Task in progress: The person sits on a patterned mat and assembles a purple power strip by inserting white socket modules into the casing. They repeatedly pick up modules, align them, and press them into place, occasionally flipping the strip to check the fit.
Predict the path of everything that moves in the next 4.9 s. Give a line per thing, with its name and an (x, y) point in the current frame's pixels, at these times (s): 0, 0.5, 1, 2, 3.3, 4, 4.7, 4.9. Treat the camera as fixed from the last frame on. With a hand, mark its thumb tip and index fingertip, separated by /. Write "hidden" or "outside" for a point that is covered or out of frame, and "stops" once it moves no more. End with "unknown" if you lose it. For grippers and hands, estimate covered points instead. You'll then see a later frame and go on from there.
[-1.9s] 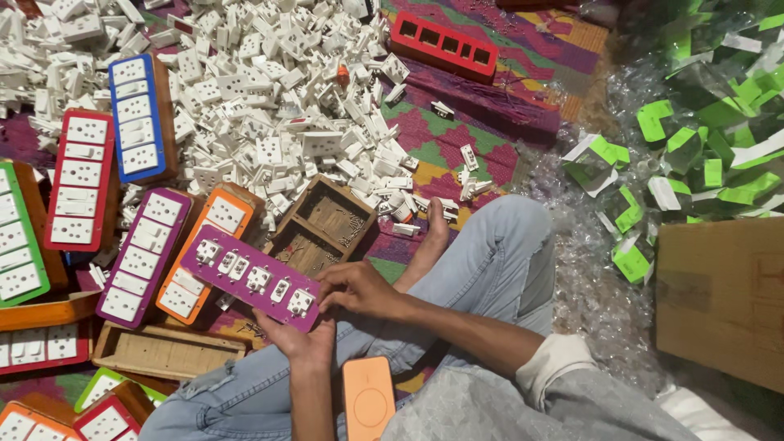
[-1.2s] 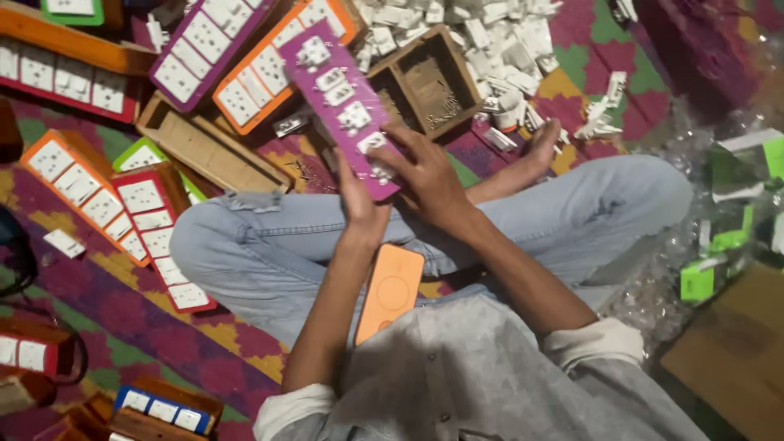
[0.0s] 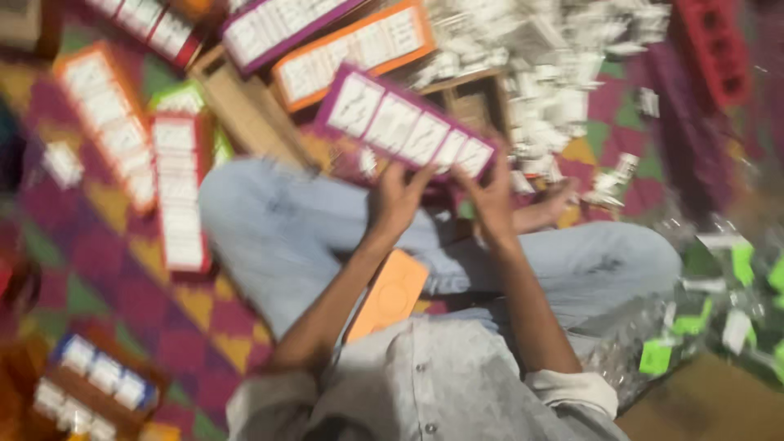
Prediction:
purple power strip faceplate with white sockets: (407, 125) (402, 162) (476, 157) (529, 313) (369, 208) (253, 119) (240, 96) (238, 96)
left hand: (429, 170)/(413, 177) (415, 191)/(433, 175) (438, 192)/(455, 160) (416, 251)/(407, 239) (395, 215)/(392, 219) (414, 235)/(417, 233) (404, 195)/(405, 194) (406, 193)/(407, 192)
right hand: (458, 173)/(484, 136) (456, 166)/(463, 145) (491, 147)/(470, 146) (528, 314)/(482, 295) (384, 205)/(357, 183) (265, 180)/(241, 123) (256, 158)/(254, 106) (259, 157)/(262, 114)

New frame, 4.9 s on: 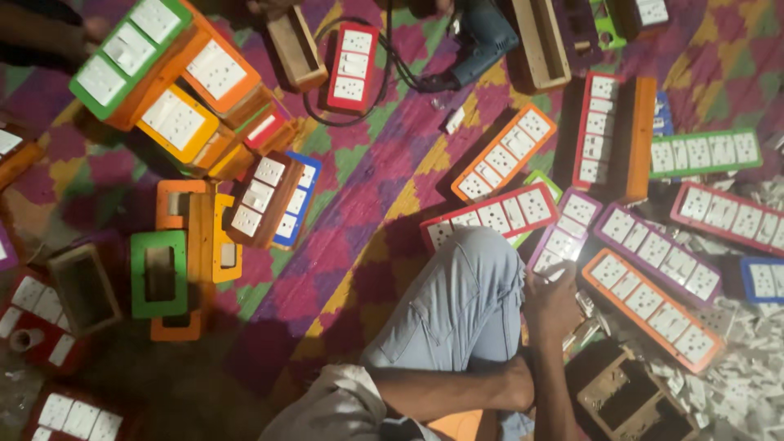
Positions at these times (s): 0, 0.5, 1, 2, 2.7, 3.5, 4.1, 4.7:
left hand: (530, 395)/(528, 393) (538, 405)/(535, 404) (527, 411)/(522, 409) (520, 419)/(516, 409) (540, 420)/(538, 409) (590, 407)/(589, 398) (593, 413)/(591, 398) (600, 414)/(596, 395)
right hand: (526, 271)/(566, 265) (538, 281)/(571, 266) (560, 295)/(561, 281) (548, 329)/(555, 311) (567, 327)/(572, 315) (606, 406)/(613, 402) (605, 411)/(612, 411) (607, 409)/(617, 412)

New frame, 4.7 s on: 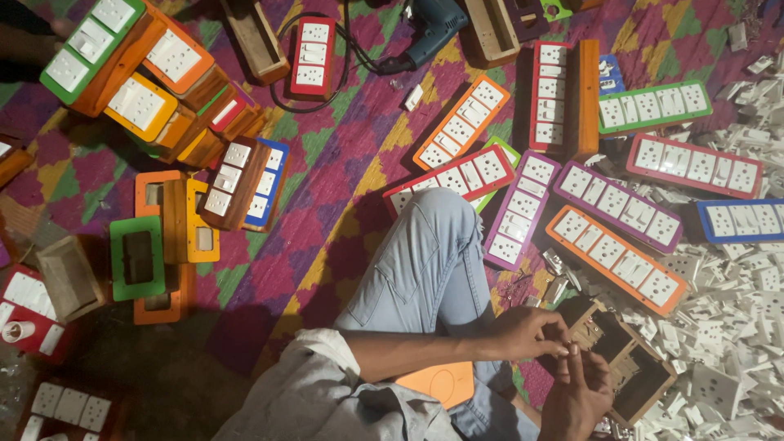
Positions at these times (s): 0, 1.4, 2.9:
left hand: (566, 355)/(562, 339) (567, 371)/(563, 358) (558, 363)/(562, 346)
right hand: (576, 353)/(586, 355) (591, 385)/(596, 368) (595, 362)/(564, 332)

